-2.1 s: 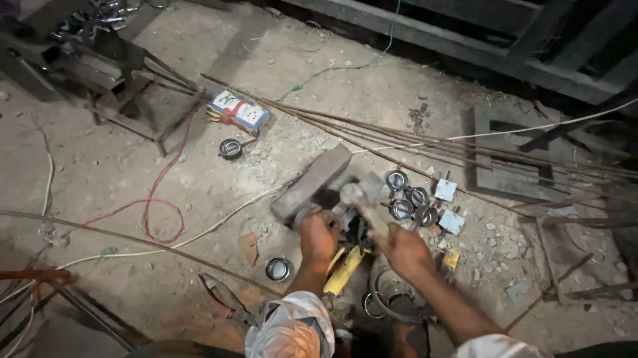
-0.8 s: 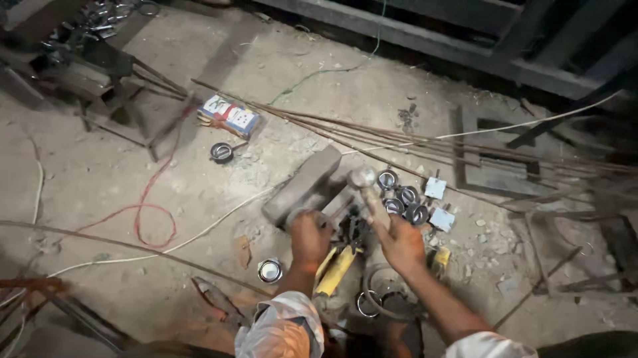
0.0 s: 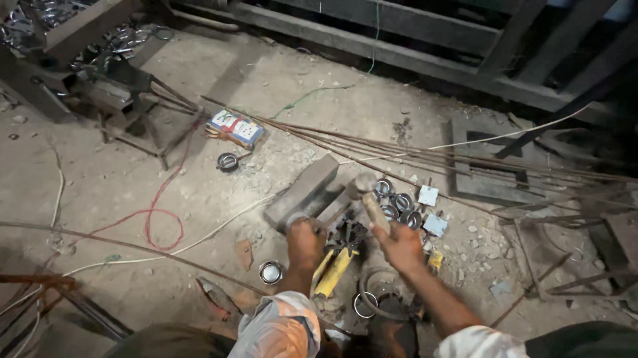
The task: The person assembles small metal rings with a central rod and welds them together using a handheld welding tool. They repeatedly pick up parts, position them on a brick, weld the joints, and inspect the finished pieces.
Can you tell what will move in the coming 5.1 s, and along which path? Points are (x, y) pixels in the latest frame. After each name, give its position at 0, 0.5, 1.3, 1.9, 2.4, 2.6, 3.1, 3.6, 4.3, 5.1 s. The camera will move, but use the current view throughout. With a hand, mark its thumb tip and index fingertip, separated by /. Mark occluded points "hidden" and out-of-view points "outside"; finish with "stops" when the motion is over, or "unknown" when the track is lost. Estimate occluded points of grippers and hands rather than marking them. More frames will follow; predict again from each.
wooden-handled hammer: (375, 210) (354, 217) (378, 212) (381, 216) (353, 226) (359, 219) (368, 218) (387, 227) (382, 216) (367, 213)
left hand: (322, 228)/(322, 225) (326, 228)/(320, 225) (323, 226)/(320, 222) (321, 227)/(319, 225) (322, 230)/(319, 226) (322, 229)/(320, 228) (320, 231)/(319, 231) (304, 217)/(305, 213) (317, 222)/(319, 221) (317, 225)/(318, 224)
right hand: (372, 226)/(381, 238) (354, 237)/(371, 242) (374, 228)/(384, 246) (376, 232)/(388, 242) (351, 239)/(368, 246) (355, 236)/(370, 240) (363, 231)/(379, 242) (383, 241)/(395, 253) (376, 231)/(388, 243) (363, 229)/(377, 238)

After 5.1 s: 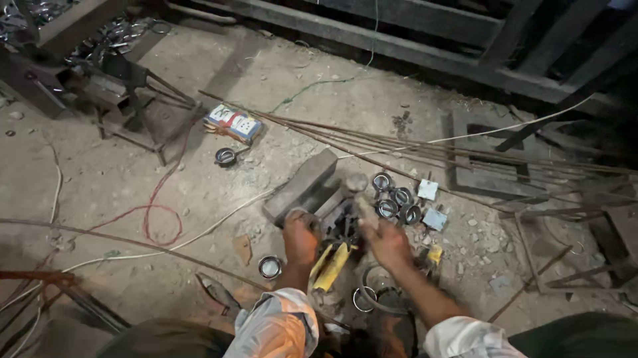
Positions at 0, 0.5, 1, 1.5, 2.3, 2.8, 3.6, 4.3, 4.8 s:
wooden-handled hammer: (367, 210) (387, 222) (389, 273) (394, 290) stops
short rusty metal rod: (330, 216) (328, 209) (329, 209) (323, 216) (346, 206) (367, 172) (380, 211) (376, 216) (386, 217)
shiny metal ring on a square plate: (270, 266) (270, 266) (270, 266) (270, 266) (256, 222) (243, 180) (340, 198) (336, 204) (352, 206)
left hand: (317, 222)/(318, 221) (315, 217)/(311, 214) (311, 218)/(310, 215) (310, 203)/(312, 199) (273, 267)/(272, 257) (231, 158)/(245, 164) (316, 186)/(330, 191) (329, 190)/(331, 196) (332, 199)/(331, 194)
right hand: (363, 226)/(377, 235) (386, 240)/(396, 245) (384, 270)/(392, 273) (338, 232)/(341, 209) (354, 223)/(349, 223) (373, 185)/(368, 184) (401, 227)/(396, 223) (404, 234)/(397, 222) (401, 223)/(385, 225)

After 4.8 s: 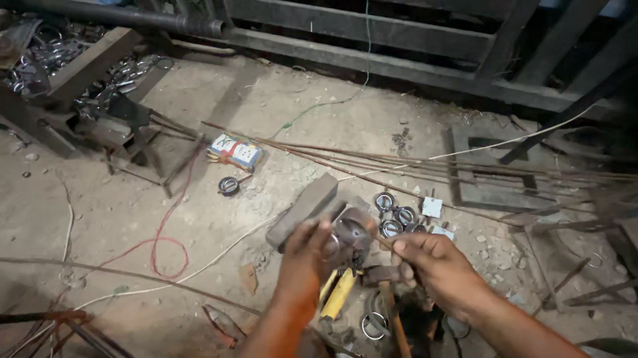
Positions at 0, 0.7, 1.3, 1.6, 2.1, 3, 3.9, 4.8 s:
short rusty metal rod: (383, 241) (377, 250) (375, 258) (374, 253) (372, 230) (367, 227) (374, 228) (359, 219)
shiny metal ring on a square plate: (344, 234) (343, 239) (344, 242) (348, 243) (365, 217) (365, 220) (373, 224) (365, 222)
left hand: (326, 226)/(326, 220) (335, 228)/(338, 214) (330, 244)/(328, 225) (347, 246)/(347, 228) (349, 228)/(347, 201) (340, 229)/(346, 208) (348, 232)/(352, 209) (345, 235)/(335, 203)
right hand: (398, 246)/(382, 249) (392, 249)/(384, 261) (385, 258)/(384, 277) (384, 257)/(381, 275) (395, 252)/(385, 260) (391, 252)/(377, 249) (396, 248)/(402, 240) (390, 248)/(380, 250)

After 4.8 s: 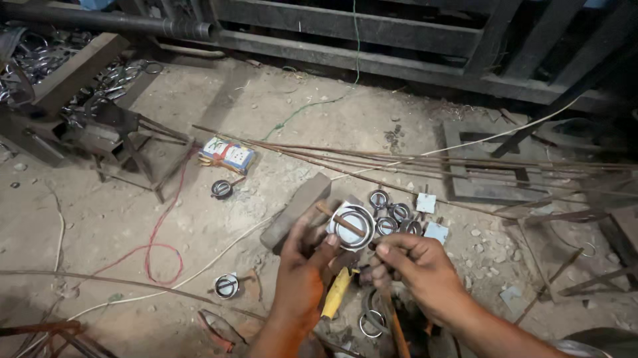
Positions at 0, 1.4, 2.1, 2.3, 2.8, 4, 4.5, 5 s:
wooden-handled hammer: (391, 316) (391, 316) (391, 316) (391, 316) (391, 316) (449, 275) (517, 276) (513, 285)
short rusty metal rod: (346, 224) (360, 245) (332, 233) (329, 240) (324, 237) stops
shiny metal ring on a square plate: (352, 226) (360, 244) (332, 233) (329, 240) (324, 237) stops
left hand: (336, 239)/(324, 206) (348, 257)/(334, 227) (266, 222)/(271, 213) (270, 222)/(278, 213) (264, 218)/(269, 210) (280, 220)/(271, 212) (284, 223)/(269, 208) (282, 227)/(268, 214)
right hand: (382, 249)/(372, 251) (359, 271)/(364, 222) (341, 247)/(327, 218) (341, 251)/(323, 223) (387, 241)/(393, 230) (442, 259)/(454, 250) (501, 264)/(518, 261) (418, 296)/(423, 291)

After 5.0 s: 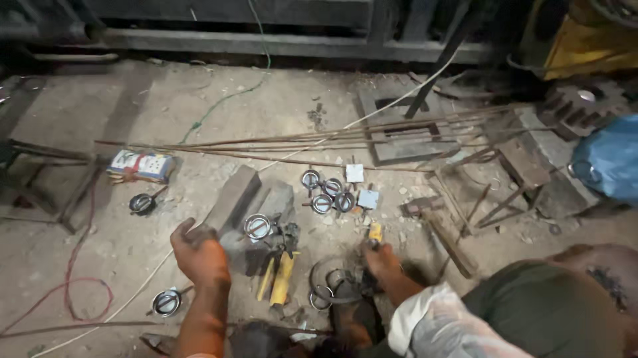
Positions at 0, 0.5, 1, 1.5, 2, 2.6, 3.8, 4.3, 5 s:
yellow-tipped black welding electrode holder: (374, 247) (380, 247) (313, 221) (304, 220) (300, 220) (302, 224) (302, 223) (299, 223) (302, 227)
left hand: (211, 229)/(192, 219) (222, 251)/(208, 239) (258, 252)/(253, 245) (247, 244)/(234, 232) (276, 240)/(263, 223) (265, 242)/(266, 231) (264, 240)/(261, 243) (264, 231)/(263, 236) (269, 231)/(265, 231)
right hand: (364, 259)/(369, 253) (364, 240)/(379, 242) (305, 238)/(316, 225) (303, 237)/(308, 226) (297, 239)/(305, 229) (296, 243)/(304, 233) (295, 244)/(302, 231) (291, 240)/(299, 225) (294, 246)/(303, 233)

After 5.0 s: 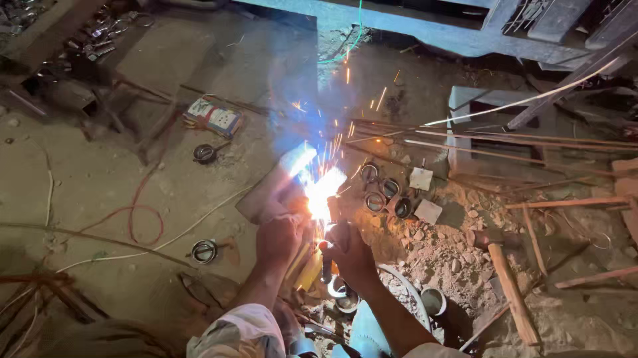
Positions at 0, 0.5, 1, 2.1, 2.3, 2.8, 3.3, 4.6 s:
yellow-tipped black welding electrode holder: (338, 234) (367, 216) (370, 216) (364, 220) (360, 221) (343, 228) (341, 229) (350, 224)
left hand: (304, 220)/(300, 218) (304, 220)/(302, 218) (300, 201)/(291, 194) (295, 209)/(297, 212) (292, 215)/(300, 211) (296, 225)/(299, 215) (306, 235)/(304, 212) (304, 231)/(306, 218)
right hand: (325, 245)/(338, 233) (347, 225)/(362, 217) (349, 225)/(367, 218) (344, 230)/(363, 220) (341, 231)/(359, 222) (330, 240)/(341, 230) (327, 240)/(338, 231) (333, 234)/(344, 224)

